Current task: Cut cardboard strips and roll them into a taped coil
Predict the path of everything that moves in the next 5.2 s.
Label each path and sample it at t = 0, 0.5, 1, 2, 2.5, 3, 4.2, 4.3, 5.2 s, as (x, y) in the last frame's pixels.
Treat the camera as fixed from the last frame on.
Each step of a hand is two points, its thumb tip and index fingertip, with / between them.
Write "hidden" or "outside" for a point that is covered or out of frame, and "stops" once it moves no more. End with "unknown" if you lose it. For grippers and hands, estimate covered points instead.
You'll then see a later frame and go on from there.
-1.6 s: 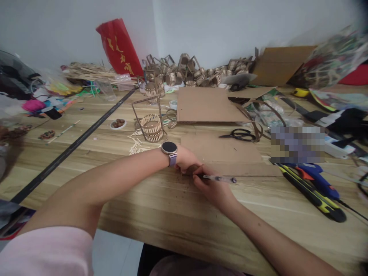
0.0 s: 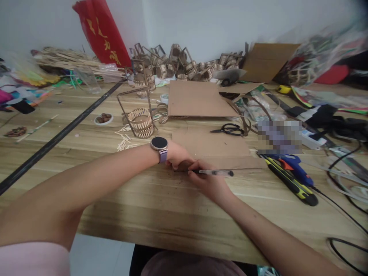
pen with clear barrel and black grip: (213, 172) (274, 177) (262, 179) (242, 182) (238, 180) (237, 179) (237, 181) (237, 181) (247, 178)
narrow cardboard strip: (219, 163) (212, 164) (210, 162) (205, 160) (205, 161) stops
left hand: (174, 167)/(192, 170) (173, 166)/(200, 166) (165, 155)/(171, 152) (168, 167)/(171, 164) (170, 169)/(171, 168) (170, 170)/(173, 169) (171, 169)/(175, 170) (171, 169)/(175, 170) (170, 167)/(179, 169)
right hand: (192, 172)/(190, 173) (250, 162)/(243, 160) unknown

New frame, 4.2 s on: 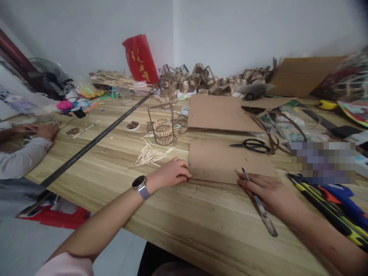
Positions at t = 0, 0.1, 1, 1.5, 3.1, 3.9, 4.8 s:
pen with clear barrel and black grip: (258, 202) (258, 202) (268, 198) (215, 174) (235, 155) (229, 146) (229, 146)
narrow cardboard strip: (223, 176) (223, 176) (224, 177) (232, 179) (224, 177) (229, 161) (220, 159)
yellow and black utility knife: (328, 211) (328, 211) (328, 211) (328, 211) (328, 211) (328, 211) (312, 192)
left hand: (186, 178)/(191, 179) (186, 178)/(190, 179) (186, 175)/(195, 179) (186, 176)/(189, 180) (189, 178)/(196, 177) (205, 173)/(201, 173) (209, 180)/(204, 181)
right hand: (248, 186)/(237, 184) (248, 186)/(237, 184) (243, 178)/(234, 173) (198, 176)/(196, 179) (234, 159)/(233, 159) (282, 183)/(280, 188) (305, 194)/(313, 199)

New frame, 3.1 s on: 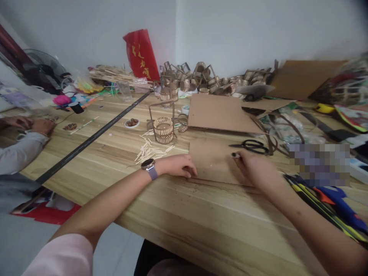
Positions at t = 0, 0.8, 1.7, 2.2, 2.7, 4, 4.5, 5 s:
pen with clear barrel and black grip: (236, 156) (223, 147) stops
narrow cardboard strip: (223, 177) (232, 161) (223, 159) stops
yellow and black utility knife: (319, 207) (319, 207) (311, 193) (315, 206) (286, 194) (282, 200) (312, 202) (306, 203)
small cardboard sheet with pen lines: (223, 161) (223, 161) (223, 161) (223, 161) (223, 161) (223, 161) (223, 161) (227, 171)
left hand: (189, 178)/(195, 176) (204, 173)/(201, 172) (209, 179)/(203, 181) (207, 180)/(203, 180) (207, 181)/(203, 180) (207, 181)/(204, 180) (189, 161)/(186, 165) (188, 166)/(184, 167)
right hand: (234, 160)/(233, 159) (279, 184)/(277, 189) (301, 195)/(308, 200) (277, 192)/(287, 195) (264, 178)/(258, 174) (262, 188)/(262, 186) (281, 184)/(285, 188) (273, 185)/(283, 195)

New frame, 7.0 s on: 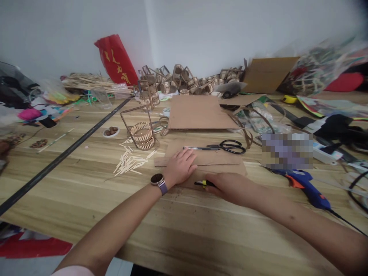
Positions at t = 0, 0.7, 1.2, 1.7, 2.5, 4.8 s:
yellow and black utility knife: (207, 183) (202, 184) (200, 183) (198, 182) hidden hidden

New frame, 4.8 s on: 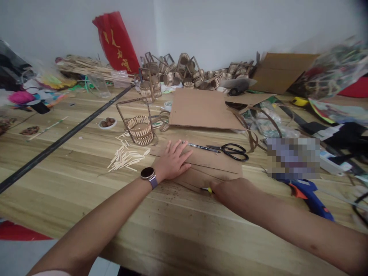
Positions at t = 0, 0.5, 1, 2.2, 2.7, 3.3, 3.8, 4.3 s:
yellow and black utility knife: hidden (218, 194) (225, 197) hidden (255, 212) (277, 212) (318, 261) (317, 266)
left hand: (191, 166)/(191, 152) (190, 165)/(191, 152) (190, 165)/(191, 152) (188, 164)/(190, 152) (188, 164)/(190, 152) (188, 162)/(189, 149) (166, 161)/(163, 151) (169, 173)/(167, 165)

